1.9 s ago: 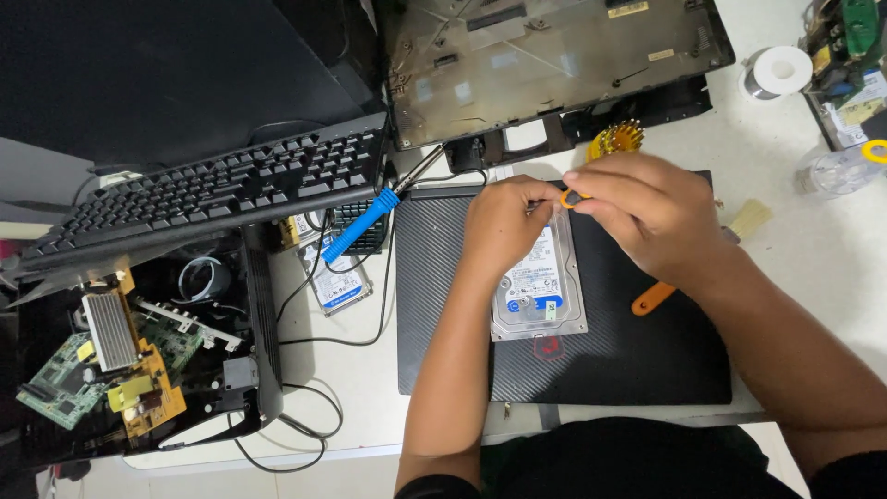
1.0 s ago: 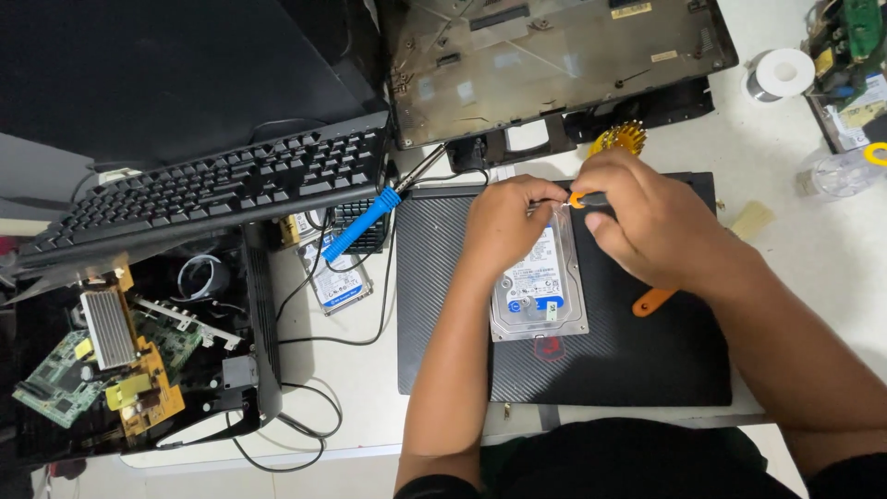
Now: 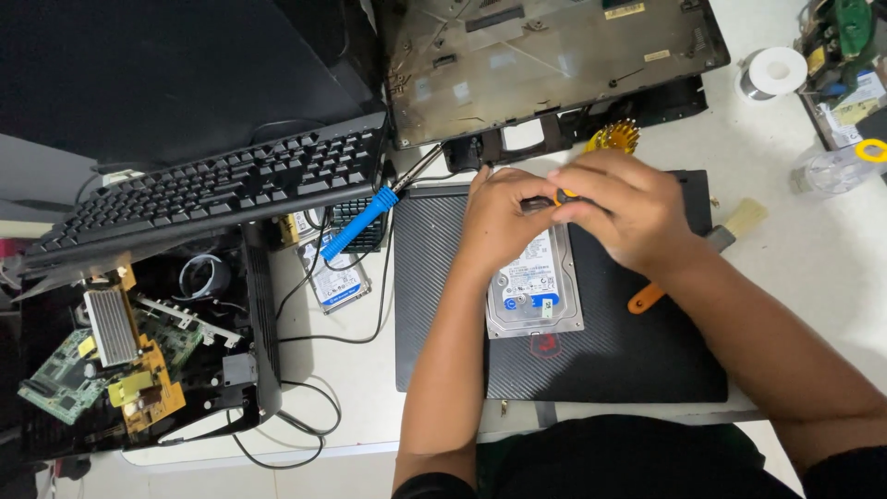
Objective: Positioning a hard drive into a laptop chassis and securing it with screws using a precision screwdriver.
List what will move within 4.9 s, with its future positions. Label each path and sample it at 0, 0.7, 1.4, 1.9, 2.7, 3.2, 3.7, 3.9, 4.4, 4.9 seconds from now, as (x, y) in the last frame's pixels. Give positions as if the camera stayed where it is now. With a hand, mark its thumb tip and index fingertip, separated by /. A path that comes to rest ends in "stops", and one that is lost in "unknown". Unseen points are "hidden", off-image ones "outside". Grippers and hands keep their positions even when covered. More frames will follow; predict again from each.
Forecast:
left hand: (565, 210)/(560, 195) (554, 206)/(553, 200) (556, 202)/(555, 189) (560, 199)/(565, 192) (559, 197)/(564, 186) (566, 199)/(561, 195) (574, 201)/(571, 175) (574, 195)/(569, 182) (574, 202)/(566, 177) (572, 204)/(567, 168)
right hand: (551, 206)/(550, 177) (565, 187)/(552, 167) (557, 188)/(549, 177) (573, 187)/(552, 145) (569, 186)/(559, 164) (561, 193)/(545, 146) (549, 195)/(569, 162) (571, 183)/(553, 160) (547, 192)/(549, 153) (550, 188)/(559, 170)

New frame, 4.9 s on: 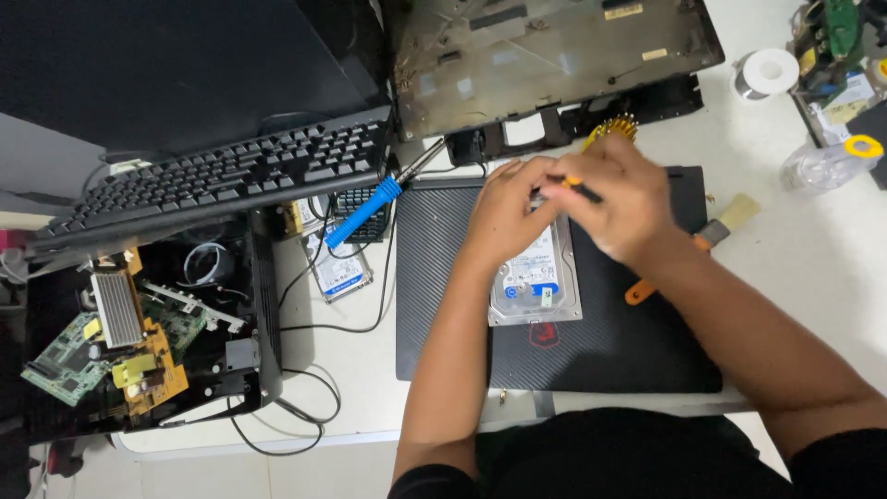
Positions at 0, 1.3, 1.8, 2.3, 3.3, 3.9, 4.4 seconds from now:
orange and black precision screwdriver: (565, 186) (578, 174) (611, 184) (645, 194) (675, 257) (625, 230) (597, 238)
left hand: (568, 202)/(563, 168) (531, 205)/(558, 149) (530, 197)/(547, 155) (535, 196)/(556, 172) (561, 194)/(560, 175) (550, 179)/(555, 166) (573, 288)/(558, 200)
right hand: (547, 186)/(556, 167) (591, 176)/(600, 180) (585, 186)/(596, 209) (651, 205)/(675, 211) (658, 267)/(668, 227) (625, 239)/(634, 231) (587, 254)/(583, 240)

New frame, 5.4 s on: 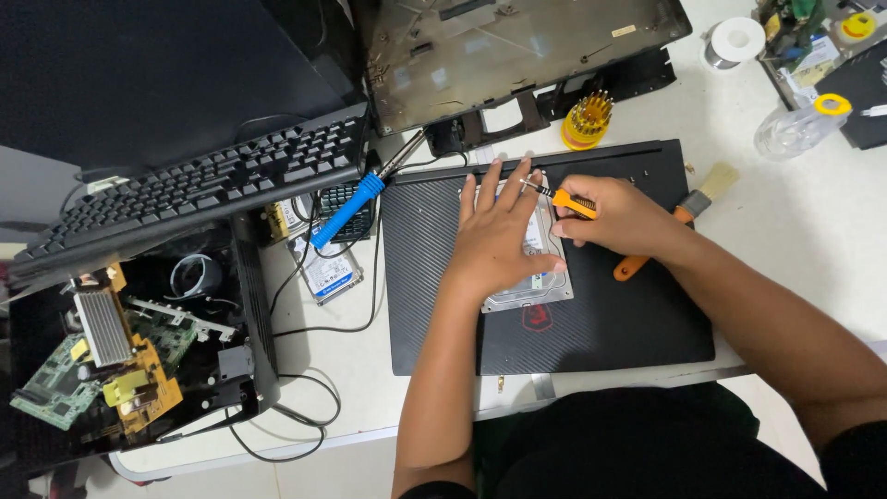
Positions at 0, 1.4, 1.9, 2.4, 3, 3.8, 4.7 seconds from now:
orange and black precision screwdriver: (570, 202) (636, 175) (589, 181) stops
left hand: (565, 268)/(536, 182) (547, 226)/(538, 176) (547, 226)/(538, 175) (551, 227)/(539, 173) stops
right hand: (567, 232)/(563, 217) (630, 182)/(632, 162) (581, 182)/(583, 171) (575, 181)/(577, 173) (578, 188)/(581, 173) (580, 191)/(582, 166) (577, 186)/(578, 161)

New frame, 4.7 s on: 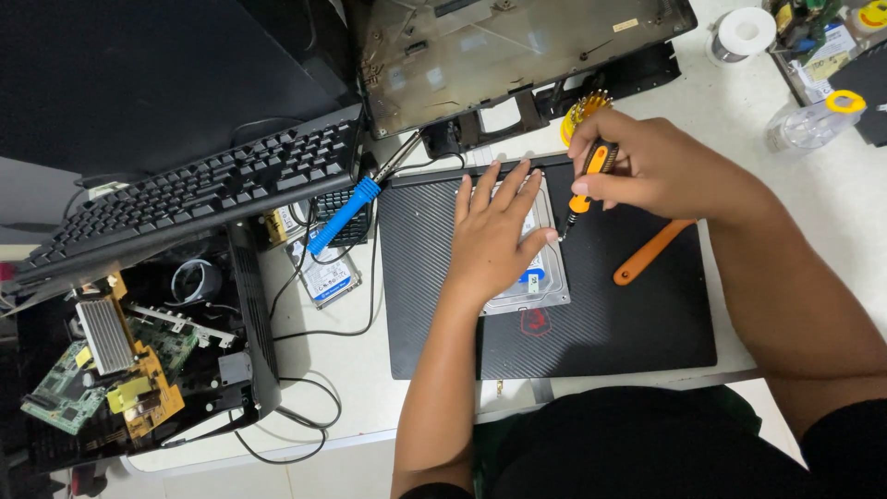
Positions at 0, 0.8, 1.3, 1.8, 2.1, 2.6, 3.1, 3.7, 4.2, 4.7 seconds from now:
orange and black precision screwdriver: (588, 187) (640, 169) (614, 168) (592, 151) (568, 166) (588, 163) (586, 160) (587, 154) (587, 154) (578, 159)
silver 3.5-inch hard drive with blue and white label: (517, 247) (517, 247) (514, 242) (510, 217) stops
left hand: (556, 228)/(538, 175) (574, 245)/(572, 234) (578, 233)/(580, 228) (545, 150)/(544, 147) (517, 172)/(515, 171) (532, 193)/(529, 188) (535, 209)/(541, 206) (534, 211)/(544, 212) (533, 201)/(536, 203) (537, 202)/(538, 203)
right hand: (577, 189)/(578, 163) (626, 166)/(614, 142) (600, 162)/(583, 146) (581, 152)/(564, 128) (559, 170)/(535, 147) (570, 147)/(548, 117) (577, 134)/(561, 110) (579, 129)/(566, 100) stops

